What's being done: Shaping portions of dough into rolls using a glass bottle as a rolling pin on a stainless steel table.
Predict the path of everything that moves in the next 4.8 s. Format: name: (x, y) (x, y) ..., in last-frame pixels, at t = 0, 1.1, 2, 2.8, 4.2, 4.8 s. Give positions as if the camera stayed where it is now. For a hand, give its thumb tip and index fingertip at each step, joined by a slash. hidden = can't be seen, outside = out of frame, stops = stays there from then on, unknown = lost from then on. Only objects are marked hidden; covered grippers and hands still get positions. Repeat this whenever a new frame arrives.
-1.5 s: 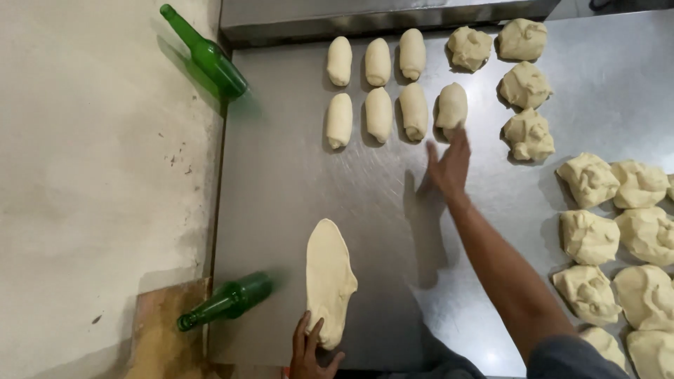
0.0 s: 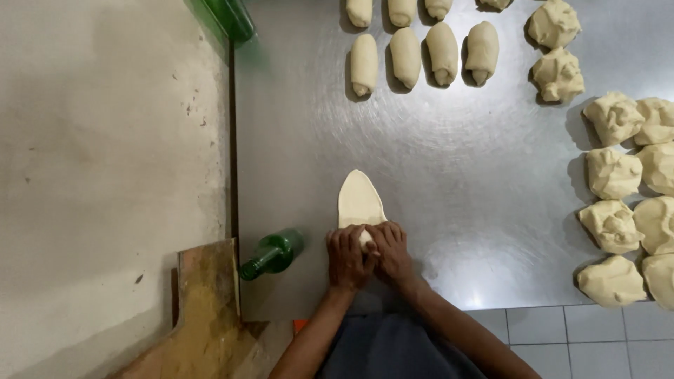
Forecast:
pale dough portion: (361, 216) (359, 188) (354, 166) (366, 167) (366, 165) (346, 171)
left hand: (378, 249)/(361, 226) (355, 190)/(355, 179) (352, 164)/(351, 153) (359, 166)/(351, 159) (360, 163)/(346, 154) (348, 175)/(327, 157)
right hand: (368, 243)/(368, 225) (377, 187)/(369, 179) (369, 155)/(357, 152) (469, 72)/(470, 56) (380, 177)/(365, 143) (350, 189)/(333, 164)

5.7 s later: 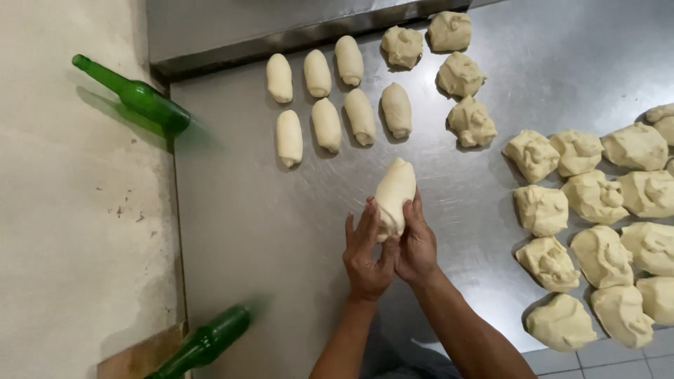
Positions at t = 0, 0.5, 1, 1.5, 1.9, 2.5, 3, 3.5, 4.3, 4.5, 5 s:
green glass bottle: (211, 339) (211, 339) (211, 339) (211, 339) (211, 339) (211, 339) (211, 339) (211, 339) (213, 347) (215, 353) (310, 337)
pale dough portion: (394, 198) (391, 208) (401, 210) (339, 227) (339, 243) (416, 184) (430, 91) (439, 102) stops
pale dough portion: (472, 123) (472, 123) (472, 123) (472, 123) (472, 123) (472, 123) (472, 123) (469, 114) (359, 300) (313, 297) (309, 286)
left hand: (394, 234)/(372, 204) (391, 234)/(385, 222) (406, 253)/(401, 235) (318, 217)/(316, 203) (297, 231)/(319, 211) (358, 225)/(331, 215) (321, 304)/(293, 298) (238, 328)/(225, 334) (246, 333)/(237, 330) (245, 344)/(229, 335) (307, 350)/(298, 313)
right hand: (413, 202)/(406, 177) (410, 210)/(398, 189) (414, 213)/(410, 188) (350, 246)/(352, 211) (356, 255)/(357, 228) (420, 176)/(421, 168) (422, 97)/(446, 76) (462, 140)/(468, 99) (331, 324)/(335, 291) (290, 345)/(280, 321) (311, 338)/(300, 316)

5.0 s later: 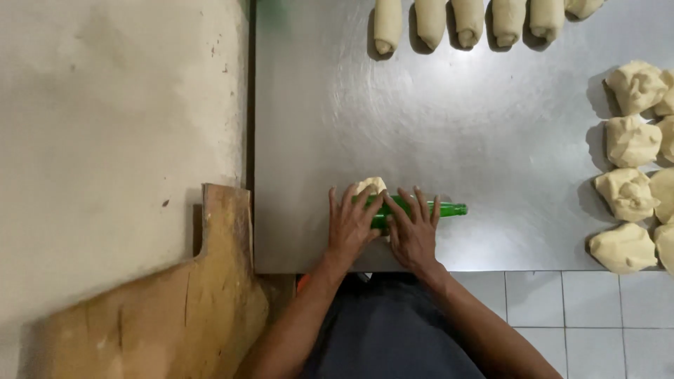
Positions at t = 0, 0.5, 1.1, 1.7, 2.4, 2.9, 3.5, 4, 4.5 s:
green glass bottle: (400, 211) (398, 143) (384, 95) (385, 228) (387, 125) (393, 155) (388, 194) (399, 83) (330, 159)
pale dough portion: (584, 7) (584, 7) (584, 7) (584, 7) (584, 7) (584, 7) (584, 7) outside (581, 9)
left hand: (378, 233)/(381, 194) (368, 118)/(360, 121) (363, 81)/(352, 88) (360, 213)/(343, 195) (367, 113)/(358, 110) (381, 121)/(359, 108) (376, 208)/(369, 188) (397, 108)/(377, 83) (349, 174)/(331, 167)
right hand: (391, 219)/(387, 194) (382, 113)/(388, 120) (371, 80)/(369, 80) (372, 246)/(364, 212) (386, 127)/(384, 110) (392, 154)/(395, 143) (389, 219)/(393, 179) (584, 8)/outside outside

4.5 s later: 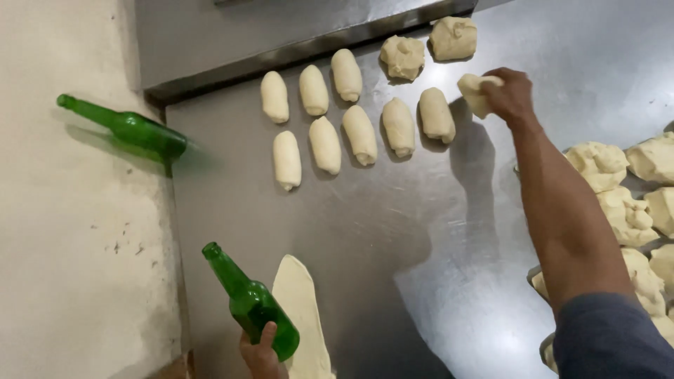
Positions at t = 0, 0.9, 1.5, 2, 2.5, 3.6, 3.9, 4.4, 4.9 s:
green glass bottle: (255, 305) (328, 372) (366, 276) (351, 238) (376, 366) (354, 232) (345, 195) (318, 327) outside
pale dough portion: (477, 94) (367, 356) (357, 312) stops
pale dough portion: (402, 57) (402, 57) (402, 57) (402, 57) (402, 57) (402, 57) (402, 57) (406, 61) (484, 325)
left hand: (273, 320)/(261, 309) outside/(295, 369) (351, 260)/(342, 264) (339, 235)/(325, 227) outside/(348, 352) (350, 255)/(334, 217) (353, 227)/(331, 200) (336, 335)/(319, 310) outside
right hand: (483, 86)/(484, 76) outside/(369, 349) (364, 248)/(371, 251) (347, 230)/(344, 220) outside/(372, 349) (340, 209)/(346, 209) (396, 75)/(403, 57) (401, 52)/(404, 45) (526, 335)/(486, 289)

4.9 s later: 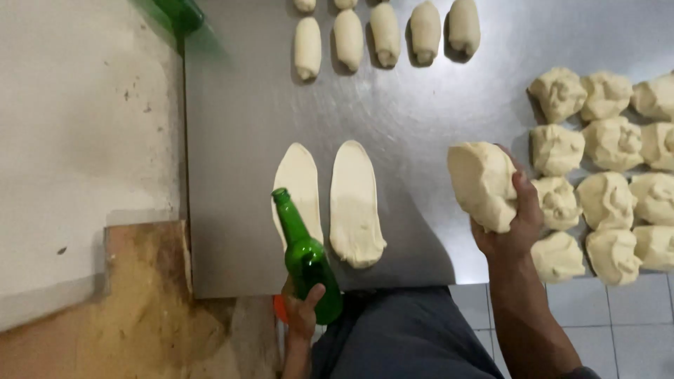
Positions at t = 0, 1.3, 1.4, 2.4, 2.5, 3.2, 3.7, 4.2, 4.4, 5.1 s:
green glass bottle: (307, 263) (443, 144) (440, 149) (448, 274) (448, 250) (453, 108) (312, 93) stops
pale dough portion: (483, 185) (421, 206) (421, 206) (421, 206) (421, 206) (421, 206) (421, 206) (416, 199) (416, 195) (418, 183)
left hand: (322, 283)/(315, 270) (430, 156)/(419, 149) (430, 167)/(420, 154) (425, 292)/(422, 269) (429, 270)/(426, 246) (429, 143)/(423, 111) (343, 106)/(297, 91) (428, 269)/(427, 231) (417, 253)/(421, 239) (406, 175)/(406, 163)
right hand: (526, 176)/(494, 148) (443, 155)/(440, 145) (442, 168)/(437, 156) (443, 296)/(438, 257) (446, 284)/(446, 243) (435, 85)/(438, 90) (437, 254)/(441, 232) (435, 264)/(427, 242) (434, 256)/(433, 242) (452, 173)/(444, 164)

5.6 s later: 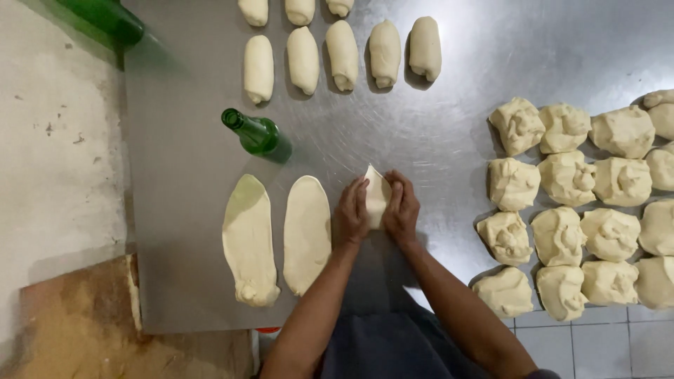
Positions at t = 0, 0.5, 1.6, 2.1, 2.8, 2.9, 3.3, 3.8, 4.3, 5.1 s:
green glass bottle: (255, 134) (255, 134) (255, 134) (255, 134) (255, 134) (255, 134) (255, 134) (260, 137) (322, 248) (403, 215)
pale dough portion: (376, 198) (372, 181) (366, 167) (360, 167) outside outside outside outside hidden hidden
pale dough portion: hidden hidden outside outside outside outside outside (495, 62) (385, 279) (378, 249)
left hand: (363, 188)/(361, 175) (366, 186)/(370, 184) (358, 150)/(357, 137) (355, 175)/(330, 152) (365, 163)/(349, 155) (366, 163)/(350, 156) (363, 173)/(347, 165) (294, 139)/(257, 130) (347, 277)/(313, 235) (378, 200)/(369, 190)
right hand: (398, 184)/(393, 173) (383, 184)/(378, 185) (386, 141)/(374, 138) (358, 179)/(347, 153) outside outside outside (539, 38)/(485, 30) (370, 300)/(375, 280) (392, 200)/(394, 200)

